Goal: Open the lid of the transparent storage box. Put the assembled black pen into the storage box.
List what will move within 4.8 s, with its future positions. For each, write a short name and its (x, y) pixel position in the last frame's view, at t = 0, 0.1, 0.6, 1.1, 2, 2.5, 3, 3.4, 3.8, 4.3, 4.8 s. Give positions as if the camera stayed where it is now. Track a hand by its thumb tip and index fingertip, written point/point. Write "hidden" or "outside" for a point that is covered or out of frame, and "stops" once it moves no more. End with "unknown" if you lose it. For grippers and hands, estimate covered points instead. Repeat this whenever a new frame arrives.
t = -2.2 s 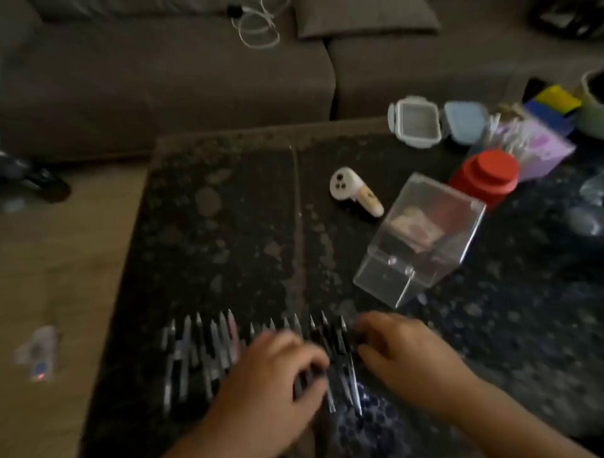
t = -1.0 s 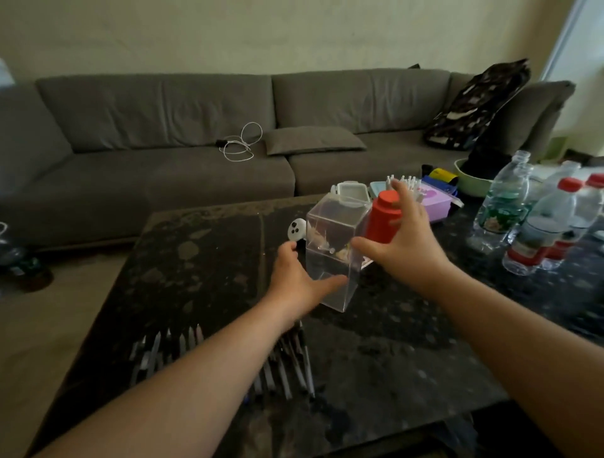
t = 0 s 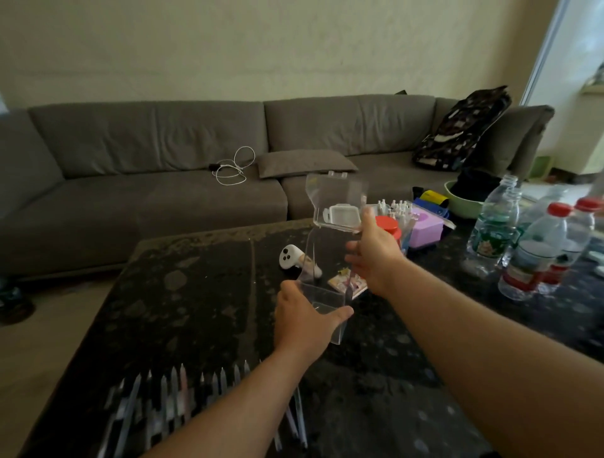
black pen: (301, 415) (301, 415) (301, 415) (301, 415) (351, 377) (339, 374) (298, 382) (280, 379) (282, 381) (260, 389) (256, 344)
pen cap with black clip: hidden hidden hidden hidden hidden (260, 362) (221, 396) (224, 377) (229, 378) (239, 381) (245, 330)
left hand: (352, 308)/(305, 284) (351, 307)/(306, 285) (347, 311)/(304, 286) (276, 350)/(276, 348) (296, 385)/(285, 369) (254, 363)/(264, 356) (198, 393)/(211, 387) (215, 383)/(220, 372) (221, 385)/(227, 372) (225, 384)/(234, 374) (239, 358)/(235, 329)
right hand: (364, 208)/(350, 232) (367, 210)/(381, 203) (358, 217)/(370, 188) (310, 383)/(315, 376) (349, 387)/(350, 397) (342, 373)/(334, 373) (285, 387)/(286, 381) (263, 383)/(264, 375) (266, 382)/(268, 373) (250, 385)/(252, 380) (248, 344)/(247, 336)

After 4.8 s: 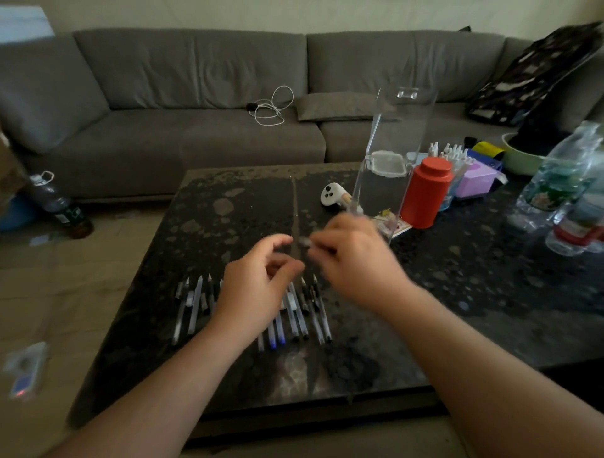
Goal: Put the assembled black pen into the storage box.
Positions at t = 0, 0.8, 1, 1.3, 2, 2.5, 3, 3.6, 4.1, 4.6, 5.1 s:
black pen: (321, 246) (381, 236) (393, 237) (396, 242) stops
black pen: (323, 310) (323, 310) (323, 310) (323, 310) (355, 298) (350, 268) (335, 270) (333, 271) (406, 161) (385, 241) (377, 235)
pen cap with black clip: (303, 241) (383, 219) (399, 219) (401, 224) stops
pen cap with black clip: hidden hidden hidden hidden hidden (291, 266) (309, 268) (311, 268) (415, 130) (382, 178) (358, 212)
left hand: (298, 261)/(295, 237) (315, 281)/(323, 275) (305, 281)/(314, 275) (304, 287)/(307, 277) (322, 291)/(325, 286) (287, 267)/(291, 261) (298, 267)/(304, 260) (300, 263)/(305, 258) (311, 258)/(318, 256) (308, 276)/(317, 270) (313, 295)/(305, 282)
right hand: (308, 250)/(305, 245) (389, 222)/(371, 201) (401, 217)/(388, 193) (322, 305)/(325, 295) (347, 298)/(353, 283) (340, 269)/(331, 263) (322, 271)/(319, 265) (314, 274)/(319, 267) (407, 138)/(420, 133) (384, 211)/(385, 211) (332, 258)/(330, 256)

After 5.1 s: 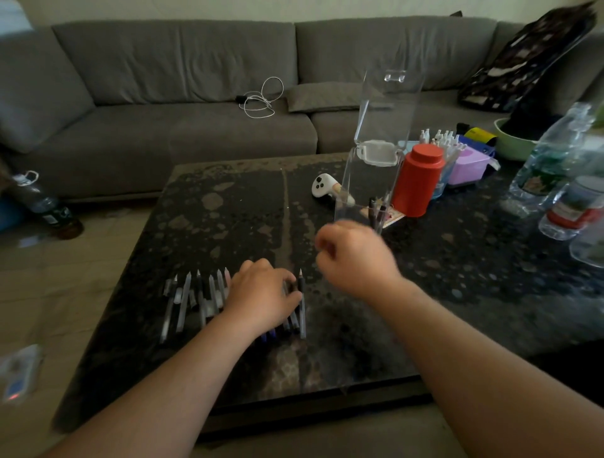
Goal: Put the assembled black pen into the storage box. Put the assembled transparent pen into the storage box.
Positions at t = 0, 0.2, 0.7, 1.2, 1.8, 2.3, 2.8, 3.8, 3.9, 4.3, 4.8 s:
black pen: (302, 307) (303, 304) (310, 302) (333, 279) (325, 251) (319, 255) (317, 261) (371, 216) (368, 221) hidden hidden
transparent pen: (291, 309) (291, 309) (291, 309) (291, 309) (291, 309) (291, 309) (291, 309) (291, 309) (291, 309) (291, 309) (302, 296)
pen cap with black clip: hidden hidden (297, 288) (304, 288) (285, 251) (288, 253) (291, 263) hidden hidden hidden hidden
left hand: (303, 287)/(296, 275) (304, 290)/(295, 278) (306, 292)/(295, 281) (312, 284)/(303, 280) (271, 251)/(278, 241) (275, 250)/(284, 239) (283, 262)/(288, 251) (295, 265)/(301, 248) (294, 266)/(302, 255) (284, 267)/(292, 263) (292, 295)/(287, 276)
right hand: (322, 249)/(319, 248) (297, 286)/(308, 281) (304, 309)/(321, 296) (339, 281)/(340, 272) (325, 246)/(310, 241) (305, 262)/(301, 249) (309, 260)/(306, 256) (374, 195)/(370, 180) (374, 195)/(366, 189) (337, 218)/(332, 205) (294, 316)/(301, 281)

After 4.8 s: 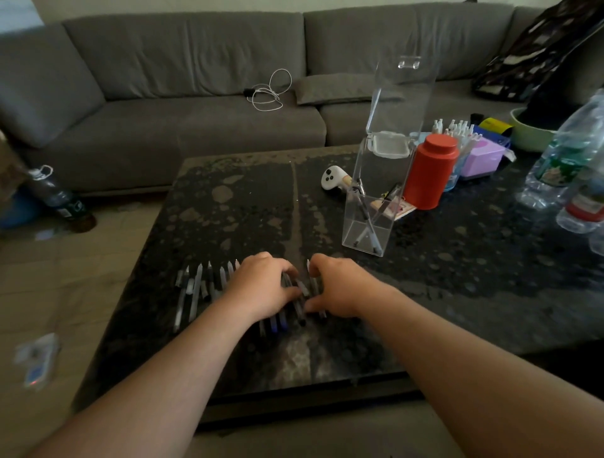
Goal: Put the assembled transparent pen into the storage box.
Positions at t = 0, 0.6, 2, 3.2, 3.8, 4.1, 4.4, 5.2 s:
transparent pen: (314, 286) (327, 268) (330, 253) (322, 211) (390, 205) (380, 218) (364, 220) (364, 220)
transparent pen: (297, 304) (297, 304) (297, 304) (297, 304) (297, 304) (297, 304) (297, 304) (319, 279)
transparent pen cap: hidden (308, 281) (300, 252) (303, 206) (391, 182) (376, 199) (354, 201) (354, 201)
left hand: (303, 287)/(297, 268) (316, 272)/(311, 273) (293, 256)/(295, 249) (302, 249)/(297, 239) (334, 287)/(338, 282) (321, 281)/(330, 278) (273, 268)/(284, 263) (294, 270)/(294, 256)
right hand: (304, 308)/(311, 273) (326, 286)/(331, 269) (315, 248)/(317, 251) (313, 211)/(312, 214) (389, 190)/(391, 166) (392, 203)/(377, 174) (331, 240)/(323, 232) (314, 292)/(320, 270)

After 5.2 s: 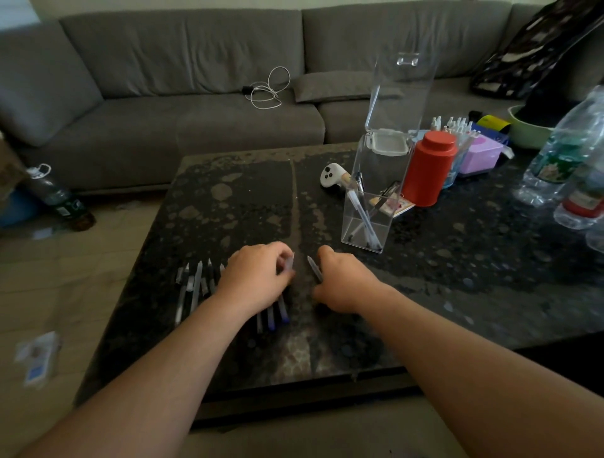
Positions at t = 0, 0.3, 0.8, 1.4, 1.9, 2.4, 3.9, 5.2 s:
transparent pen: (319, 274) (325, 245) (316, 249) (307, 256) (309, 254) (381, 145) hidden hidden
transparent pen with blue end: (282, 308) (282, 308) (282, 308) (282, 308) (282, 308) (282, 308) (283, 293) (314, 247)
transparent pen cap: (289, 262) (282, 248) (280, 250) (289, 256) (290, 254) (395, 117) hidden hidden
left hand: (294, 266)/(294, 252) (283, 252)/(286, 240) (281, 253)/(285, 243) (287, 259)/(290, 254) (292, 255)/(296, 249) (294, 253)/(300, 242) (281, 292)/(279, 278) (268, 253)/(277, 252)
right hand: (314, 288)/(320, 267) (324, 245)/(321, 245) (304, 250)/(305, 246) (294, 253)/(305, 259) (298, 249)/(302, 249) (390, 126)/(391, 125) (285, 304)/(280, 274) (309, 249)/(308, 247)

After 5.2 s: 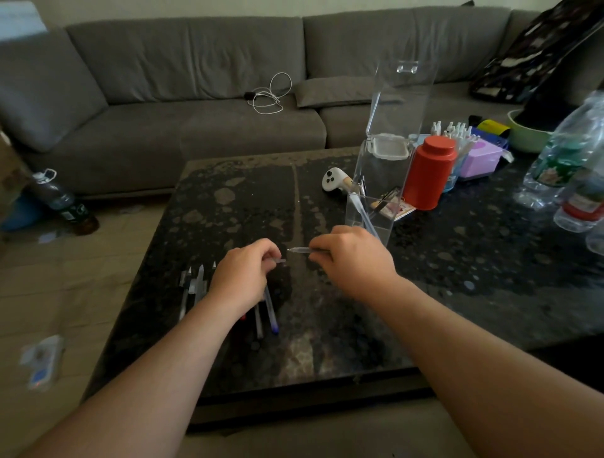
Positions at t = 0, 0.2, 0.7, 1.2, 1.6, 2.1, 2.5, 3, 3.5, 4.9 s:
transparent pen with blue end: (316, 250) (311, 258) (310, 257) (304, 265) (305, 267) (306, 268) (388, 150) (380, 207) hidden hidden
transparent pen with blue end: (270, 309) (270, 309) (270, 309) (270, 309) (270, 309) (270, 309) (270, 309) (270, 309) (270, 309) (315, 242)
transparent pen cap: (279, 261) (281, 259) (282, 256) (290, 265) (293, 267) (349, 198) (410, 124) (379, 189) hidden hidden
left hand: (270, 256)/(279, 255) (269, 254)/(279, 254) (275, 252)/(283, 243) (279, 260)/(290, 258) (284, 265)/(293, 262) (299, 268)/(302, 265) (295, 246)/(290, 224) (311, 257)/(318, 245) (261, 253)/(279, 247) (275, 260)/(277, 244)
right hand: (311, 252)/(310, 251) (303, 256)/(304, 258) (300, 254)/(305, 259) (295, 261)/(299, 263) (300, 265)/(298, 265) (298, 269)/(296, 268) (397, 134)/(397, 137) (378, 194)/(374, 175) (336, 220)/(325, 203) (310, 237)/(314, 236)

